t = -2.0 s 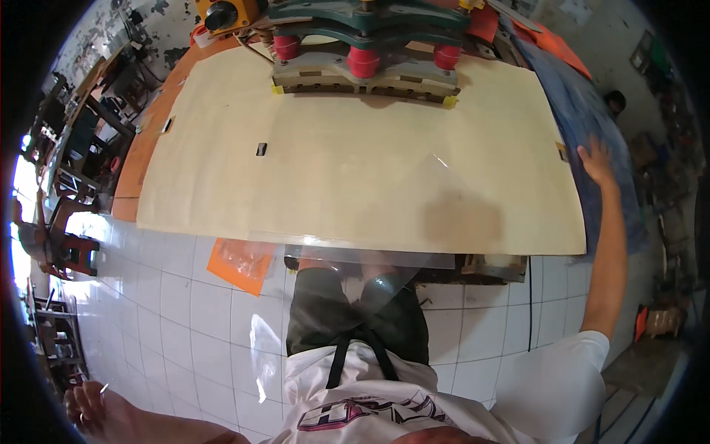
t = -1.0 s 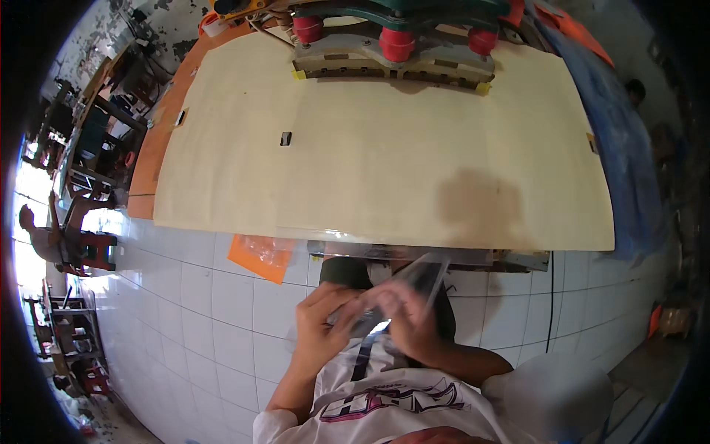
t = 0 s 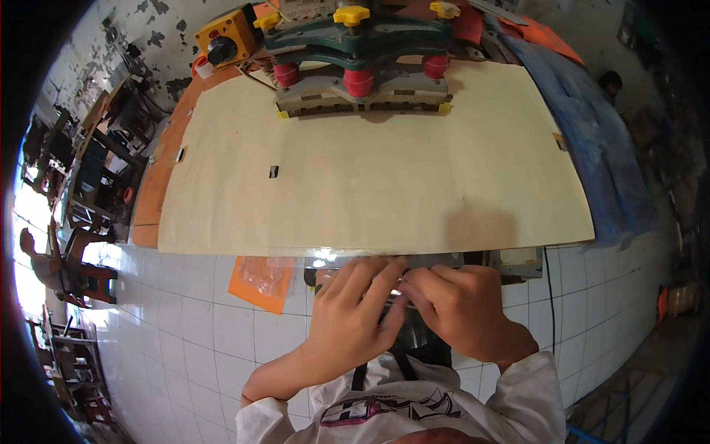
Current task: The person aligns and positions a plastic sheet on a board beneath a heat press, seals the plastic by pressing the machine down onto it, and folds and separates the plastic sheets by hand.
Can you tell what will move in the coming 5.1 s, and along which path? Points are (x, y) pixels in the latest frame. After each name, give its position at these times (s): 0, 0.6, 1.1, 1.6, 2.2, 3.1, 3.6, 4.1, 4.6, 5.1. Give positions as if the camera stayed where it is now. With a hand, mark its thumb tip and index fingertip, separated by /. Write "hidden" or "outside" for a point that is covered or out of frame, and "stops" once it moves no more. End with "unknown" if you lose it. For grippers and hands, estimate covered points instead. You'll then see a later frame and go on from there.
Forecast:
long clear plastic strip: (399, 297) (314, 296) (358, 209) (355, 175) (344, 146) (344, 160) (370, 153) (368, 164) (370, 149) (342, 151)
left hand: (401, 303)/(401, 260) (131, 288)/(136, 284) (106, 196)/(110, 187) (163, 172)/(167, 169) (201, 136)/(194, 122) (222, 146)/(202, 144) (212, 151)/(194, 146) unknown
right hand: (413, 291)/(417, 288) (455, 299)/(452, 291) (601, 229)/(602, 230) (568, 149)/(569, 143) (560, 136)/(566, 127) (564, 138)/(570, 128) (562, 136)/(566, 126) (565, 140)/(564, 135) (564, 143)/(560, 134) (478, 134)/(483, 113)

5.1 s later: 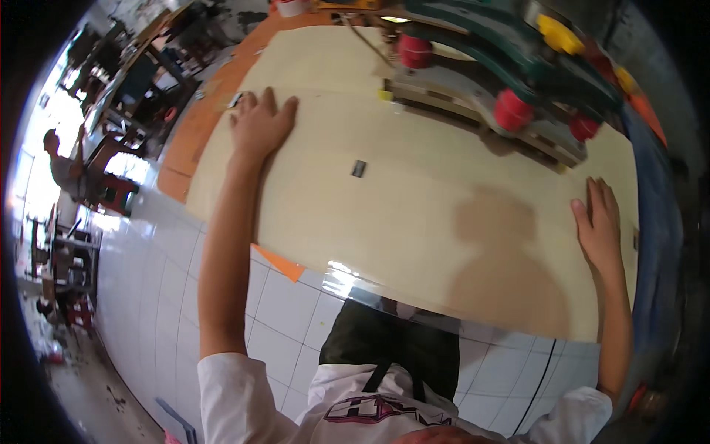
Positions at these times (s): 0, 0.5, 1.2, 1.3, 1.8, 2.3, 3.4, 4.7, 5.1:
long clear plastic strip: (438, 166) (437, 168) (437, 162) (439, 161) (438, 162) (444, 166) (477, 182) (451, 167) (457, 163)
left hand: (291, 103)/(264, 92) (290, 104)/(263, 94) (288, 103)/(262, 93) (287, 104)/(262, 96) (370, 150)/(379, 118) (371, 150)/(377, 121) (368, 152)/(373, 119) (375, 153)/(377, 121) (378, 153)/(380, 121)

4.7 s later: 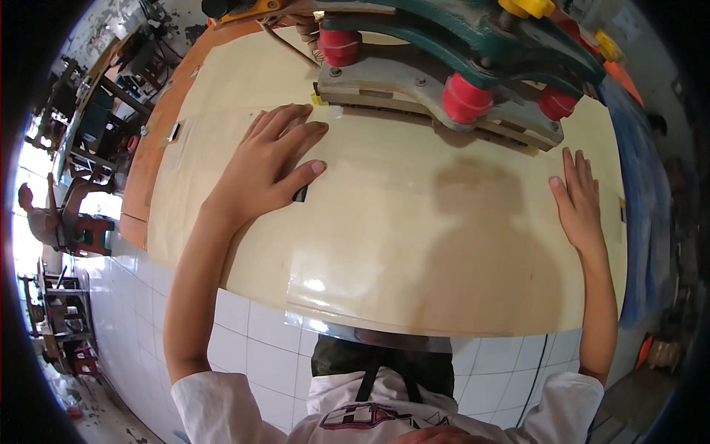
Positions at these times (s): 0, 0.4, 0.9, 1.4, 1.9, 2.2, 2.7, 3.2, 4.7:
long clear plastic strip: (408, 164) (414, 161) (421, 161) (426, 162) (424, 162) (422, 162) (423, 162) (411, 162) (422, 155)
left hand: (318, 165)/(318, 128) (321, 165)/(321, 127) (316, 166)/(317, 127) (317, 163)/(318, 128) (316, 164)/(318, 128) (316, 164)/(317, 128) (313, 164)/(316, 127) (317, 165)/(319, 126) (161, 181)/(179, 182)

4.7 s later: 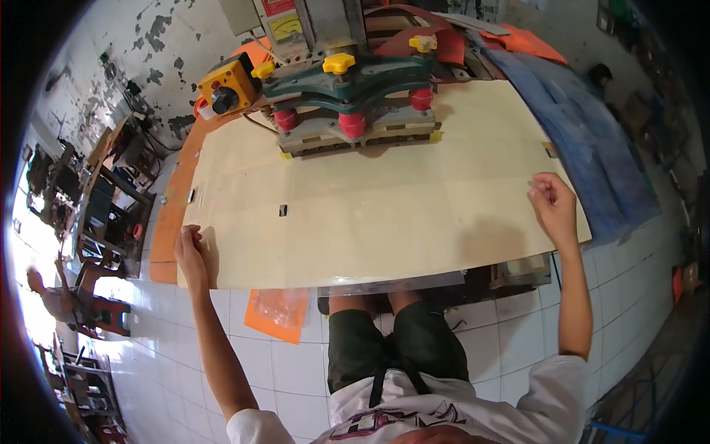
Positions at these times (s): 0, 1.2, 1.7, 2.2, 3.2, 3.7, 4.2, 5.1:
right hand: (530, 190)/(530, 181) (548, 186)/(543, 184) (551, 187)/(545, 183) (546, 192)/(545, 184) (550, 188)/(545, 179) (551, 188)/(546, 180) (552, 187)/(548, 179) (536, 160)/(552, 152)

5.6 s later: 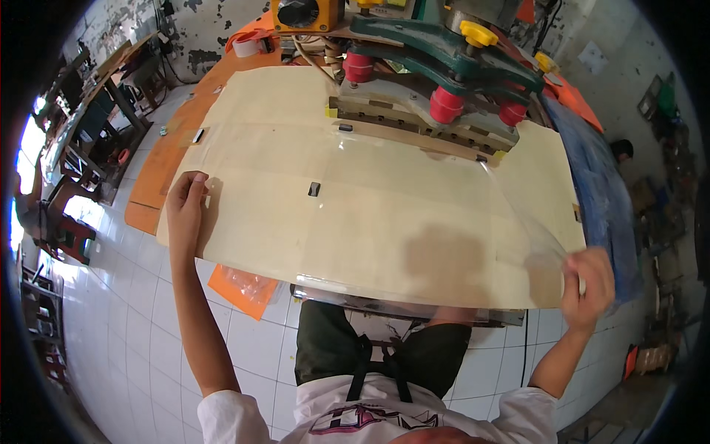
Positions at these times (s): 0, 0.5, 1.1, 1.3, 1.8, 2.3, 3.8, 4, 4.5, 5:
long clear plastic strip: (402, 172) (414, 171) (398, 174) (398, 174) (396, 173) (400, 172) (418, 167) (429, 170) (438, 163) (436, 151)
wide clear plastic sheet: (399, 219) (402, 235) (396, 233) (396, 233) (390, 235) (396, 235) (413, 222) (423, 216) (426, 214) (424, 205)
left hand: (199, 175)/(206, 181) (199, 176)/(205, 181) (198, 175)/(204, 181) (199, 175)/(204, 180) (201, 174)/(205, 179) (202, 175)/(206, 180) (387, 147)/(406, 115) (418, 151)/(435, 120) (375, 147)/(370, 144) (377, 140)/(369, 133)
right hand: (576, 263)/(577, 261) (642, 250)/(643, 247) (496, 204)/(503, 178) (480, 206)/(493, 182) (474, 202)/(490, 184) (477, 206)/(491, 185) (528, 181)/(528, 176) (543, 183)/(544, 179) (558, 184)/(555, 183) (561, 181)/(559, 180)

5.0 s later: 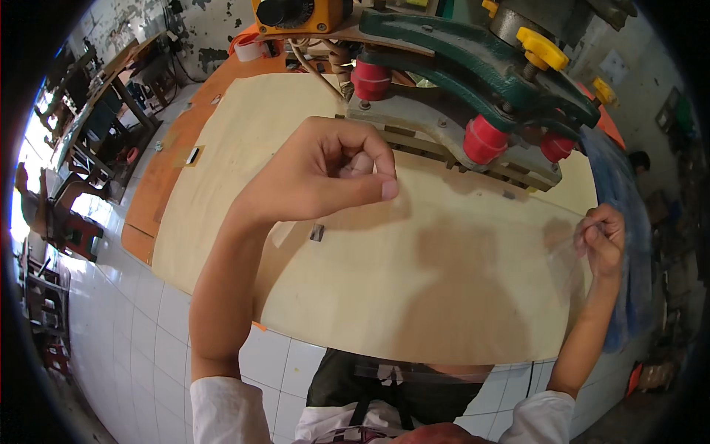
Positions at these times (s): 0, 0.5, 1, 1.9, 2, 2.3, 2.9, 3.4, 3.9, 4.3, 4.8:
long clear plastic strip: (460, 205) (457, 203) (458, 202) (457, 202) (457, 203) (459, 208) (463, 221) (462, 223) (479, 224) (470, 230) (467, 237)
wide clear plastic sheet: (442, 269) (438, 266) (441, 265) (441, 265) (442, 265) (445, 266) (446, 275) (446, 278) (464, 285) (457, 289) (453, 291)
left hand: (389, 193)/(380, 182) (386, 170)/(371, 163) (386, 168)/(374, 163) (376, 164)/(367, 154) (376, 164)/(367, 155) (373, 157)/(368, 151) (371, 172)/(361, 172) (379, 172)/(370, 174) (407, 187)/(402, 192) (395, 188)/(392, 193) (395, 187)/(392, 193)
right hand: (593, 231)/(589, 226) (585, 233)/(584, 225) (586, 232)/(583, 226) (581, 228)/(577, 224) (581, 228)/(576, 224) (587, 228)/(577, 226) (589, 230)/(579, 226) (585, 229)/(578, 225) (579, 229)/(576, 225) (569, 237)/(564, 234) (558, 241)/(555, 238)

